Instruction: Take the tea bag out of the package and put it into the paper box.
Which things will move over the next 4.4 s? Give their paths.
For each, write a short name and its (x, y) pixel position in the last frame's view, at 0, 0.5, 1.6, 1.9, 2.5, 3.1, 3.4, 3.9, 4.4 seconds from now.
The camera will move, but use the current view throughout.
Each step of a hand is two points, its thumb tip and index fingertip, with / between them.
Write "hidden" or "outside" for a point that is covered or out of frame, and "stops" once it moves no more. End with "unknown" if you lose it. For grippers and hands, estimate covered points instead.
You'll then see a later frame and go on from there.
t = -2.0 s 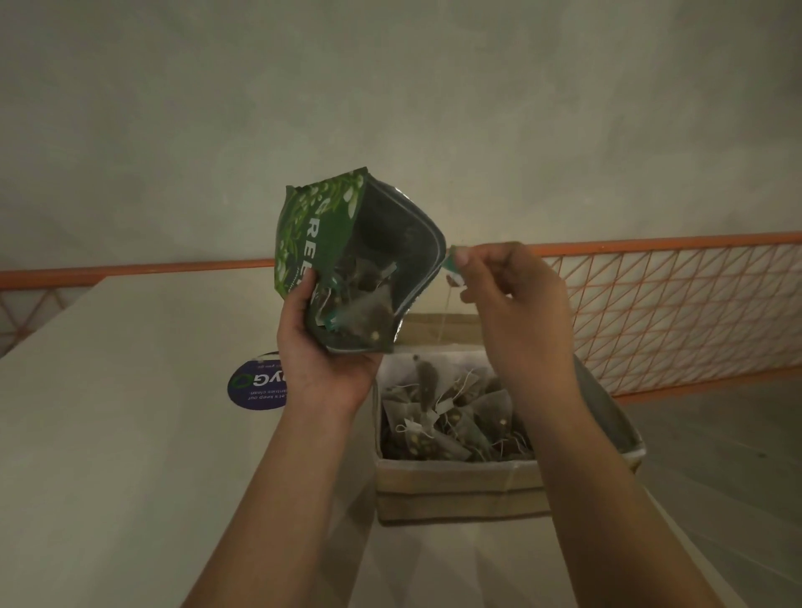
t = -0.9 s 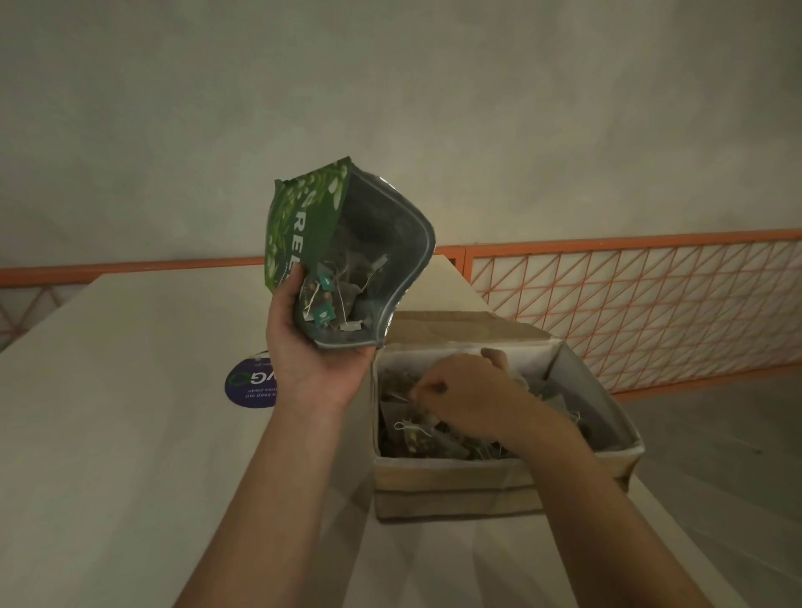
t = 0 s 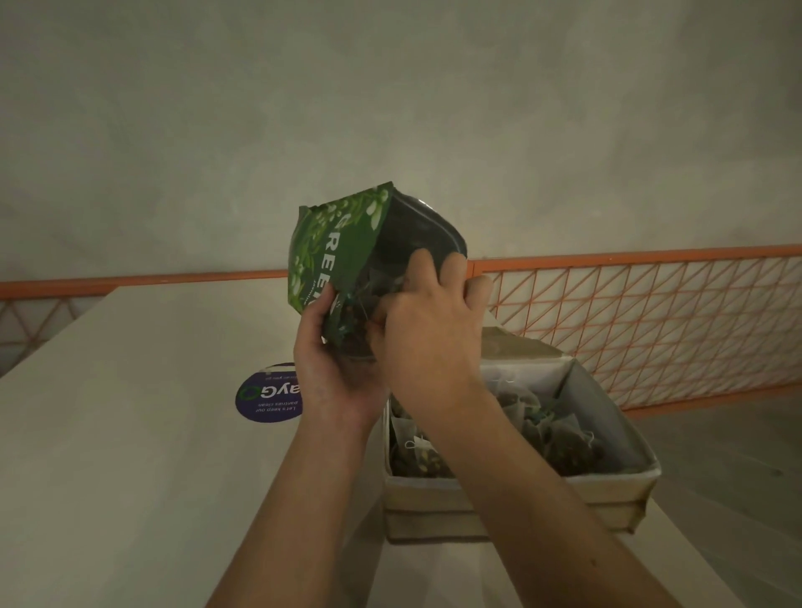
green tea pouch: (368, 263) (368, 264) (367, 268) (374, 269) (388, 272) (407, 271) (423, 255) (417, 263) (413, 282)
pyramid tea bag: hidden hidden (384, 275) (484, 343) (483, 416) hidden hidden hidden hidden
left hand: (337, 291)/(376, 275) (336, 292)/(377, 275) (335, 288)/(371, 272) (337, 290)/(372, 275) (350, 289)/(384, 275) (366, 287)/(407, 272) (381, 271)/(423, 268) (383, 277)/(411, 273) (375, 292)/(414, 282)
right hand: (381, 322)/(395, 315) (377, 306)/(395, 306) (438, 244)/(445, 256) (526, 212)/(525, 226) (488, 415)/(475, 405) (487, 261)/(484, 212) (518, 256)/(507, 205) (506, 280)/(514, 255) (460, 314)/(452, 305)

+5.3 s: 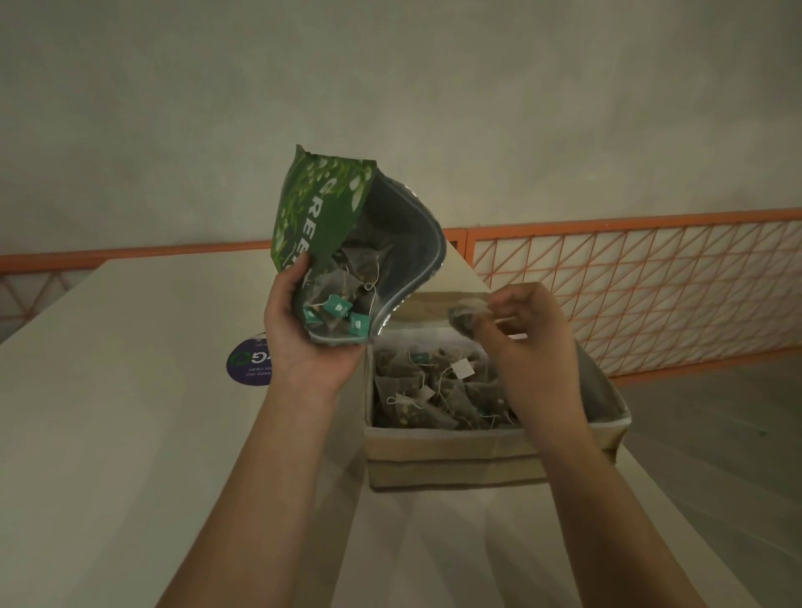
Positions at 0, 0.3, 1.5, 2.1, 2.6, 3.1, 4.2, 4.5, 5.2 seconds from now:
green tea pouch: (356, 244) (353, 240) (364, 243) (370, 246) (365, 243) (371, 233) (397, 247) (400, 244) (407, 240)
pyramid tea bag: (469, 317) (420, 387) hidden hidden hidden hidden hidden hidden hidden
pyramid tea bag: hidden hidden (418, 268) (468, 385) hidden hidden hidden hidden hidden
left hand: (320, 257)/(346, 241) (315, 254)/(341, 239) (324, 255)/(359, 236) (333, 256)/(363, 238) (328, 255)/(364, 235) (333, 262)/(370, 245) (347, 257)/(390, 239) (351, 256)/(391, 239) (365, 259)/(408, 245)
right hand: (472, 311)/(486, 301) (425, 374)/(426, 348) (453, 261)/(470, 266) (466, 359)/(463, 342) (407, 342)/(414, 357) (340, 282)/(343, 268) (474, 384)/(488, 415) (470, 308)/(464, 307) (420, 286)/(427, 279)

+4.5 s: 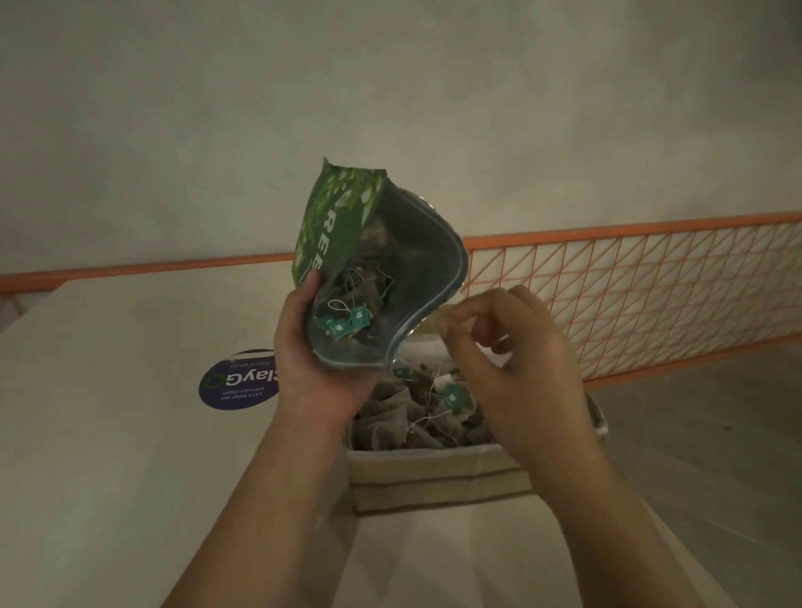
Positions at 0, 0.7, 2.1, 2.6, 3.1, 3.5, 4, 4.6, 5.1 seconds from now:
pyramid tea bag: hidden hidden hidden hidden (356, 304) (520, 407) (535, 410) (506, 396) hidden
left hand: (326, 274)/(367, 255) (341, 277)/(384, 262) (322, 277)/(368, 262) (325, 276)/(371, 263) (322, 271)/(360, 250) (327, 275)/(364, 254) (343, 276)/(382, 260) (333, 272)/(368, 258) (324, 271)/(361, 255)
right hand: (448, 325)/(442, 323) (397, 303)/(404, 296) (358, 335)/(355, 332) (370, 306)/(377, 319) (485, 241)/(465, 239) (523, 229)/(498, 238) (507, 344)/(499, 334) (502, 353)/(496, 334) (466, 364)/(454, 339)

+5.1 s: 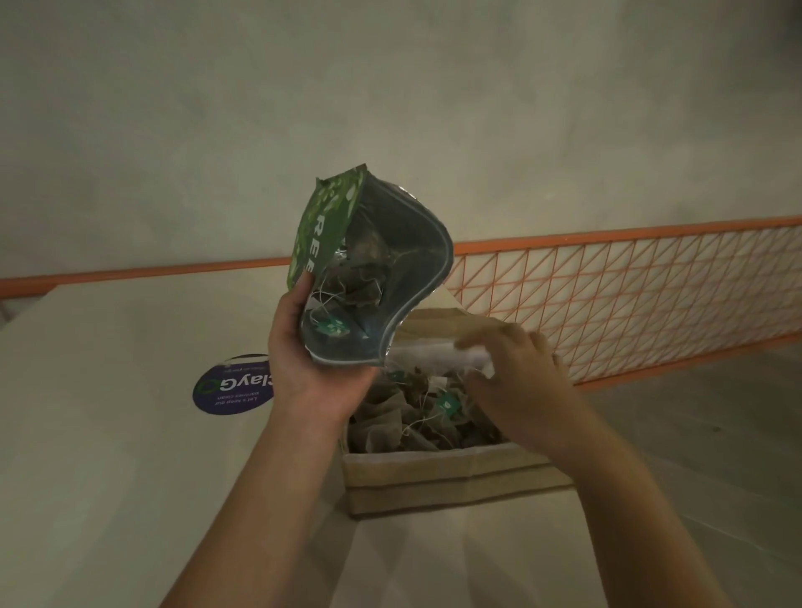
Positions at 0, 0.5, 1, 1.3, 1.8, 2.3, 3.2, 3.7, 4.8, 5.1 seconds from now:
green tea pouch: (367, 263) (360, 262) (355, 248) (357, 253) (363, 253) (359, 259) (361, 252) (367, 241) (387, 252) (389, 252)
pyramid tea bag: hidden hidden hidden hidden (352, 325) (355, 321) (430, 372) stops
pyramid tea bag: hidden hidden hidden hidden hidden hidden hidden (386, 275) (511, 330) (493, 362)
left hand: (320, 276)/(357, 260) (328, 272)/(375, 266) (329, 242)/(384, 255) (346, 243)/(393, 257) (336, 239)/(393, 253) (314, 263)/(365, 263) (326, 247)/(359, 239) (337, 249)/(379, 239) (350, 253)/(386, 241) (350, 252)/(388, 242)
right hand: (460, 367)/(448, 342) (406, 205)/(395, 156) (395, 207)/(382, 158) (390, 205)/(376, 153) (394, 222)/(422, 155) (353, 328)/(365, 311) (418, 314)/(417, 311) (390, 275)/(396, 271) (475, 279)/(474, 288) (482, 302)/(479, 309)

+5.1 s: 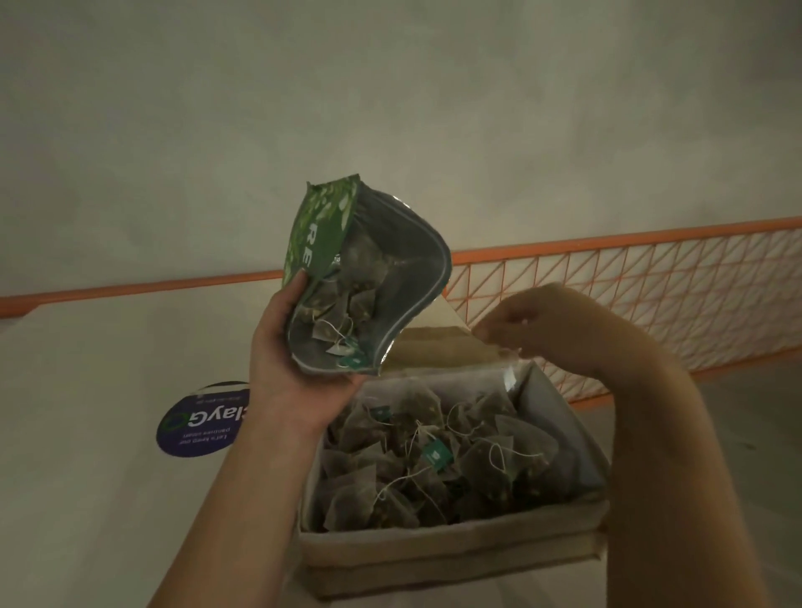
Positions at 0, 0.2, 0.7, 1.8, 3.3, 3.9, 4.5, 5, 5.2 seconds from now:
green tea pouch: (363, 273) (365, 273) (360, 264) (355, 268) (357, 266) (356, 263) stops
pyramid tea bag: hidden hidden hidden (443, 356) (404, 443) (458, 440) (442, 471) hidden hidden
right hand: (478, 328)/(474, 336) (448, 268)/(452, 282) (343, 361)/(344, 346) (426, 225)/(417, 235) (380, 402)/(376, 400) (405, 379)/(401, 374) (371, 354)/(380, 365) (343, 337)/(403, 348) (376, 331)/(390, 332)

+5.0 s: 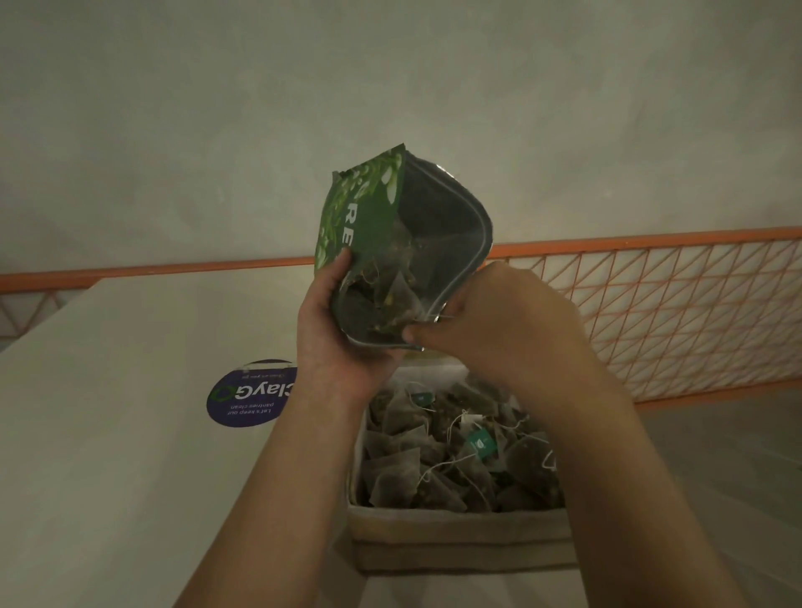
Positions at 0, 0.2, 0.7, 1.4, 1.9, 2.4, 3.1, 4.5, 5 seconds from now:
green tea pouch: (400, 244) (402, 245) (399, 243) (400, 244) (403, 242) (395, 240) (384, 238) (406, 233) (408, 231)
pyramid tea bag: (399, 307) (400, 311) (409, 312) (415, 368) (383, 441) (383, 441) (383, 441) hidden hidden
pyramid tea bag: hidden hidden hidden (378, 285) (381, 292) (387, 302) (468, 409) (537, 448) hidden
left hand: (357, 254)/(395, 248) (358, 253)/(399, 246) (358, 253)/(397, 246) (358, 253)/(397, 245) (360, 250)/(402, 242) (356, 252)/(399, 244) (342, 247)/(380, 237) (358, 241)/(397, 229) (361, 240)/(404, 229)
right hand: (396, 319)/(457, 332) (431, 314)/(444, 316) (469, 323)/(468, 315) (435, 341)/(448, 350) (425, 324)/(444, 327) (446, 240)/(442, 257) (449, 344)/(447, 355) (519, 441)/(506, 427) (478, 394)/(485, 387)

